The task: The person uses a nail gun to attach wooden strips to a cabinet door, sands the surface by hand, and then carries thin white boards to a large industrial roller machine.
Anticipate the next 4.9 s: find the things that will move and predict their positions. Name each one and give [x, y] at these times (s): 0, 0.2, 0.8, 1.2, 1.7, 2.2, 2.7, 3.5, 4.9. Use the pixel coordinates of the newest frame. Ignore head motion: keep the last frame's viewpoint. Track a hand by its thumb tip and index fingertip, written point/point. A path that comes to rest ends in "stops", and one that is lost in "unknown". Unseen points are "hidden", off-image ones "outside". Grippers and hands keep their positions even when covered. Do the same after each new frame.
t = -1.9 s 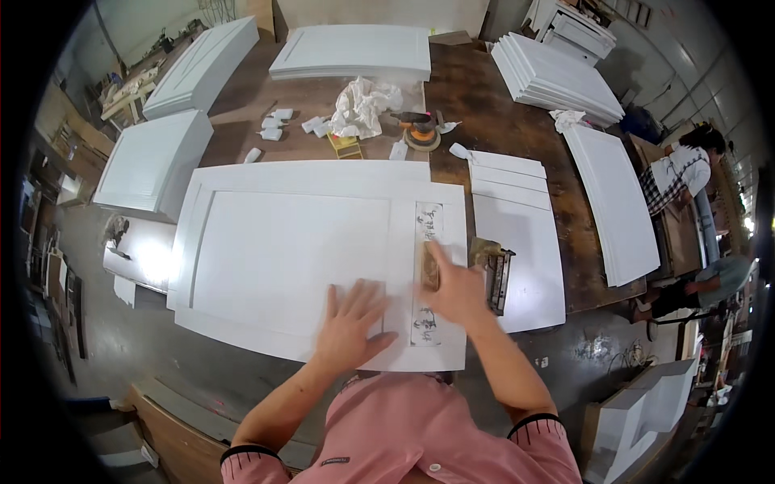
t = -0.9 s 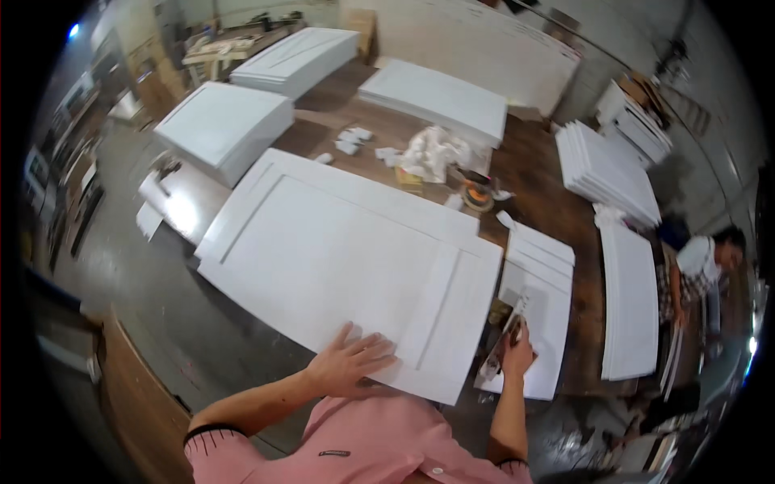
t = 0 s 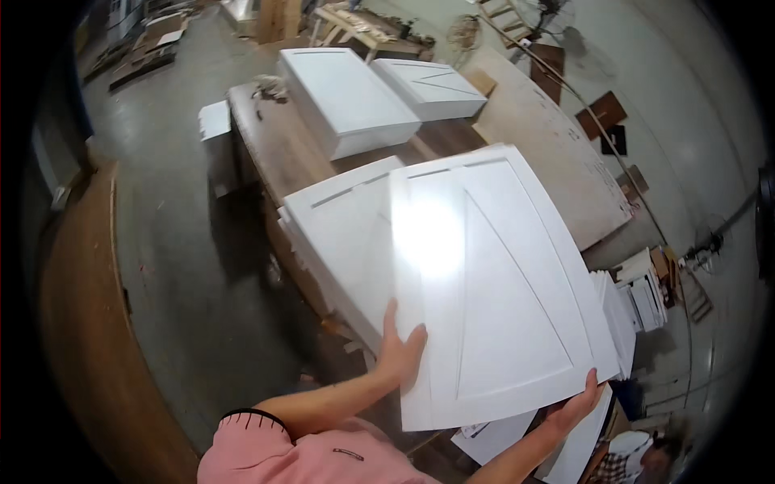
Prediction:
white cabinet door: [496, 284] [465, 301] [224, 407] hidden hidden hidden hidden hidden hidden
white cabinet door: [351, 242] [351, 242] [351, 242] [351, 242] [351, 242] [351, 242] [351, 242] [351, 242] [456, 245]
left hand: [422, 324]/[394, 303] [402, 324]/[394, 303] outside unknown
right hand: [595, 370]/[602, 358] [559, 393]/[562, 376] [333, 452]/[328, 421] unknown

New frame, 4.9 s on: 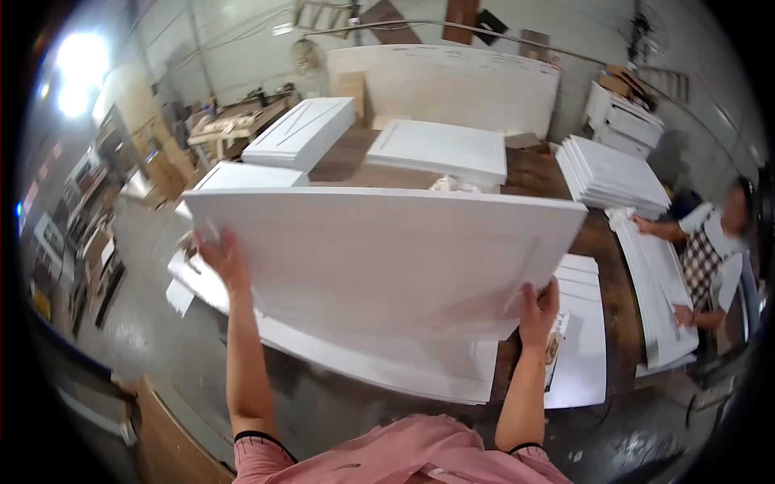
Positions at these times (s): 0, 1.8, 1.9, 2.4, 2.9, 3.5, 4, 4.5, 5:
clear template with wooden handle: [553, 345] [496, 324] stops
white cabinet door: [381, 260] [403, 320] stops
thin white wooden strip: hidden [568, 283] [568, 283] [568, 298] [577, 343] [471, 339] [470, 341] [475, 328] [475, 327]
left hand: [227, 232]/[201, 226] [432, 367]/[435, 342] [422, 360]/[426, 341] [418, 357]/[424, 341] [461, 362]/[468, 346] [472, 357]/[472, 338] [471, 344]/[458, 333] [482, 328]/[461, 317] [471, 326]/[460, 311]
right hand: [528, 284]/[536, 269] [502, 319]/[506, 309] [536, 309]/[540, 300] [568, 312]/[576, 301] [572, 350]/[574, 337] [476, 390]/[484, 349] [496, 324]/[501, 303] [492, 325]/[495, 307] [493, 324]/[495, 307]

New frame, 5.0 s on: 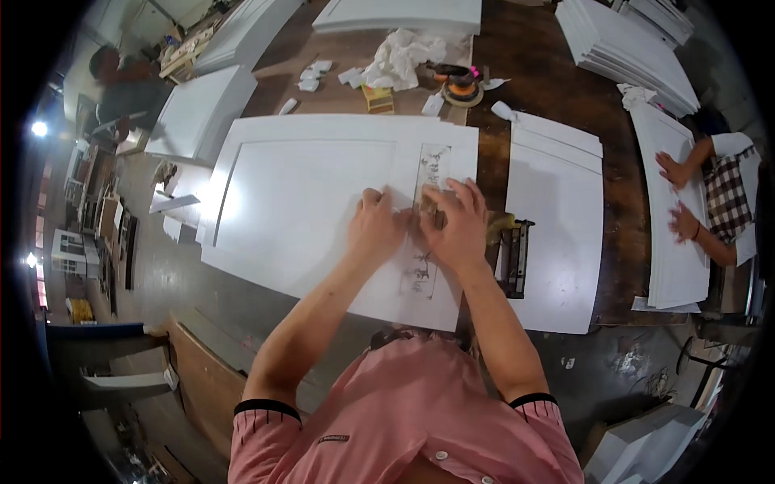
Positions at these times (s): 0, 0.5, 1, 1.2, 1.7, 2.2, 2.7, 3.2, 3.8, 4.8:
yellow and black nail gun: [510, 252] [510, 252] [506, 251] [514, 248] [519, 252] [442, 164] [443, 163] [438, 261] [429, 286] [517, 288]
left hand: [400, 214]/[389, 194] [402, 239]/[408, 205] [392, 223]/[383, 173] [396, 231]/[393, 176] [406, 229]/[403, 175] [402, 229]/[398, 175] [403, 233]/[399, 177] [399, 235]/[394, 188] [382, 310]/[383, 254] [385, 300]/[381, 254]
right hand: [427, 214]/[429, 190] [428, 220]/[432, 192] [486, 236]/[500, 216] [489, 233]/[501, 209] [522, 229]/[537, 200] [421, 143]/[431, 147] [418, 148]/[426, 153] [429, 273]/[421, 224] [395, 307]/[399, 266] [480, 253]/[497, 227]

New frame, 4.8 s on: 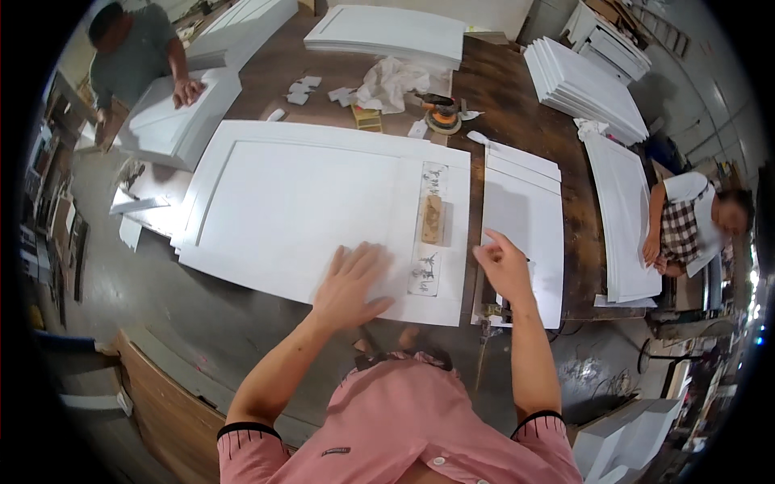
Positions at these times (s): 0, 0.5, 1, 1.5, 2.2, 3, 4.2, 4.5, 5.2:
clear template with wooden handle: [431, 223] [429, 224] [503, 242] [503, 249] stops
white cabinet door: [322, 215] [322, 215] [322, 213] [291, 160] [292, 262] [285, 439] outside outside outside
left hand: [389, 301]/[386, 256] [388, 297]/[393, 264] [377, 322]/[385, 283] [305, 204]/[272, 155] [248, 323]/[210, 306] outside outside outside outside
right hand: [472, 255]/[483, 235] [417, 233]/[427, 203] [500, 246]/[512, 229] [459, 283]/[466, 216] [417, 347]/[413, 331] [375, 415]/[364, 407] outside outside outside

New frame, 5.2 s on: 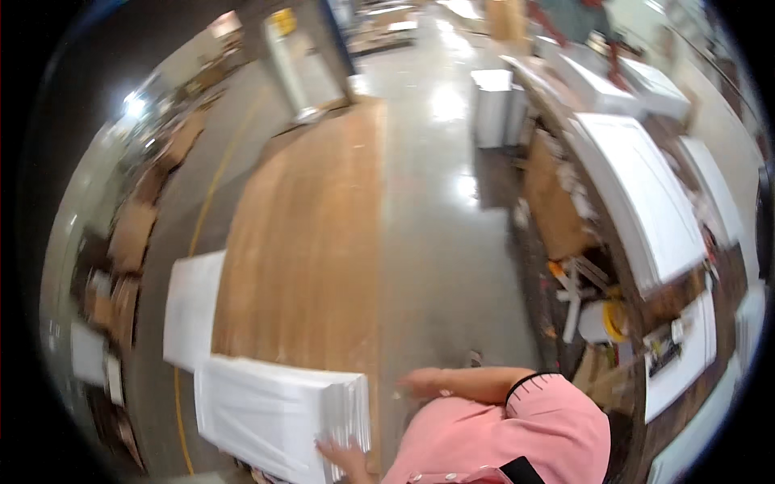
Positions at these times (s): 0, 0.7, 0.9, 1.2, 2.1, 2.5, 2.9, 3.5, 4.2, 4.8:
clear template with wooden handle: [664, 336] [664, 336] [664, 336] [664, 336] [664, 336] [675, 328] [689, 312] [677, 259] [685, 251] [685, 251]
white cabinet door: [648, 194] [648, 194] [652, 183] [648, 182] [668, 181] [640, 209] stops
left hand: [353, 439]/[326, 434] [581, 240]/[597, 218] [613, 206]/[629, 191] [606, 202]/[622, 197] [616, 101]/[610, 102] [608, 136]/[610, 121] [647, 234]/[658, 222] [650, 236]/[661, 227] [648, 225]/[656, 223] [660, 235]/[665, 231]
right hand: [412, 393]/[396, 381] [636, 270]/[657, 262] [639, 274]/[657, 269] [655, 275]/[667, 276] [707, 256]/[714, 263] [685, 304]/[697, 310] [690, 297]/[698, 301] [677, 255]/[687, 255] [692, 326]/[697, 329] [699, 317]/[702, 314]

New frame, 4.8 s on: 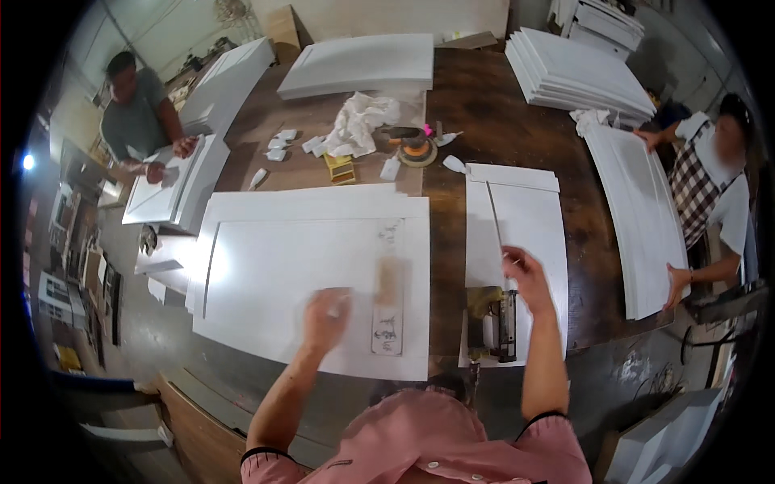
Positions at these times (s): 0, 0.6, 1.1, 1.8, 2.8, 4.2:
yellow and black nail gun: [493, 322] [493, 322] [493, 322] [493, 322] [493, 322] [505, 305]
thin white wooden strip: [500, 252] [359, 319] [351, 299] [364, 285] stops
left hand: [348, 305]/[347, 291] [363, 348]/[364, 313] [367, 312]/[348, 281] [381, 294]/[354, 265] [367, 329]/[371, 278] [365, 271]/[361, 250]
right hand: [501, 268]/[502, 249] [369, 326]/[366, 308] [388, 286]/[395, 260] [393, 282]/[396, 259] [393, 283]/[396, 259] [506, 288]/[517, 262]

